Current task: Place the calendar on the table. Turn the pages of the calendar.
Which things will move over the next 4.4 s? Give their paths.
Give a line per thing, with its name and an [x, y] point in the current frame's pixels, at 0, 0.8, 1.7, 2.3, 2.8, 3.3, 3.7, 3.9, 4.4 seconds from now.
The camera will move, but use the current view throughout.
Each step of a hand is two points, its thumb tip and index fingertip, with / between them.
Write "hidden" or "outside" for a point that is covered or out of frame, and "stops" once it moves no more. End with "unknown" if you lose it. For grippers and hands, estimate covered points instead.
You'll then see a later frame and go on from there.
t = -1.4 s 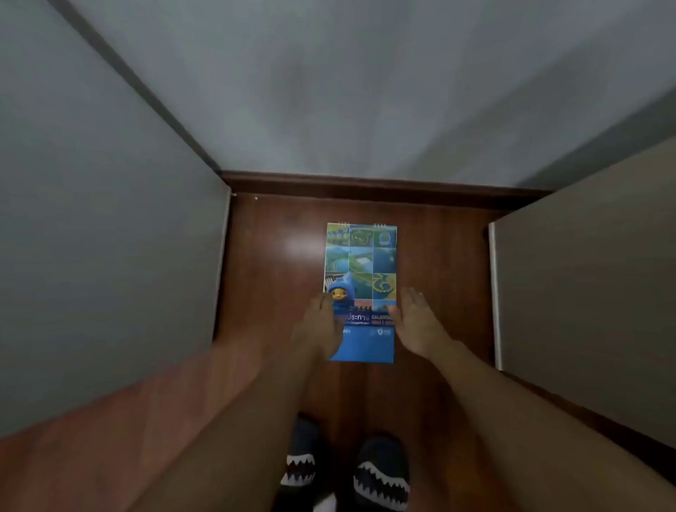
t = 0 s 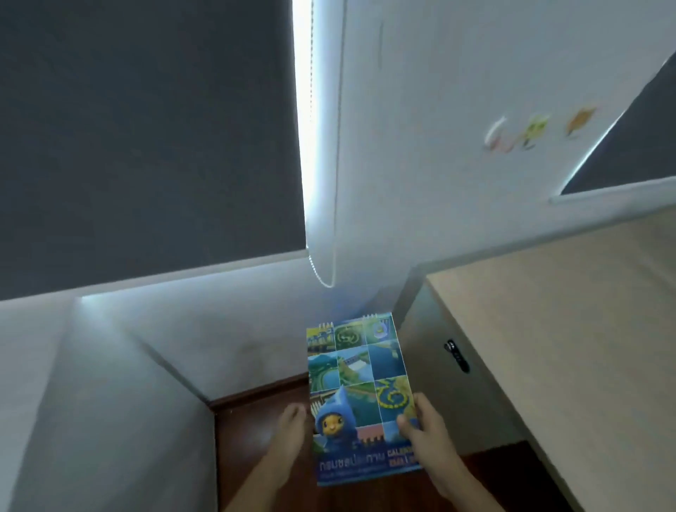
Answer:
blue spiral-bound desk calendar: [362, 397] outside outside outside outside outside outside outside outside
left hand: [303, 414]/[315, 418] [674, 309]/outside outside outside outside outside outside outside outside
right hand: [399, 419]/[393, 413] outside outside outside outside unknown

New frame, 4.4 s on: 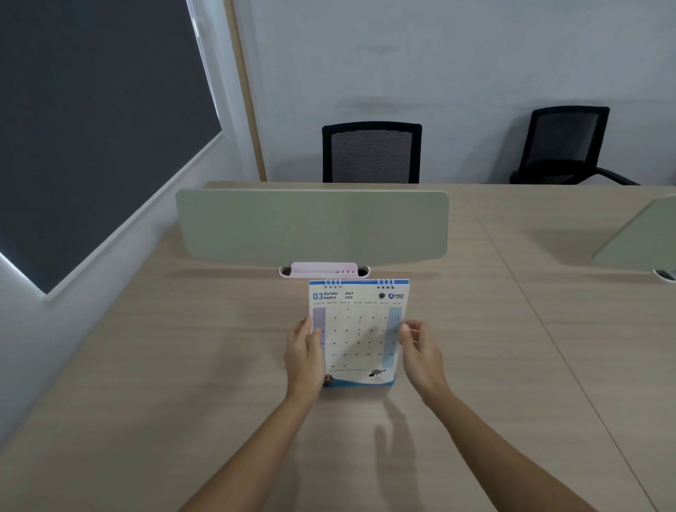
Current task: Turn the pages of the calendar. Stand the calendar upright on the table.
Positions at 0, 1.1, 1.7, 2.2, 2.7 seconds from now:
blue spiral-bound desk calendar: [357, 334] [383, 319] [407, 276] [421, 250] [414, 252]
left hand: [314, 332]/[317, 316] [347, 305]/[356, 298] [375, 262]/[382, 255] [392, 239]/[393, 238] [385, 241]/[384, 239]
right hand: [404, 326]/[401, 327] [418, 317]/[414, 304] [447, 274]/[441, 265] [453, 243]/[446, 237] [443, 244]/[440, 237]

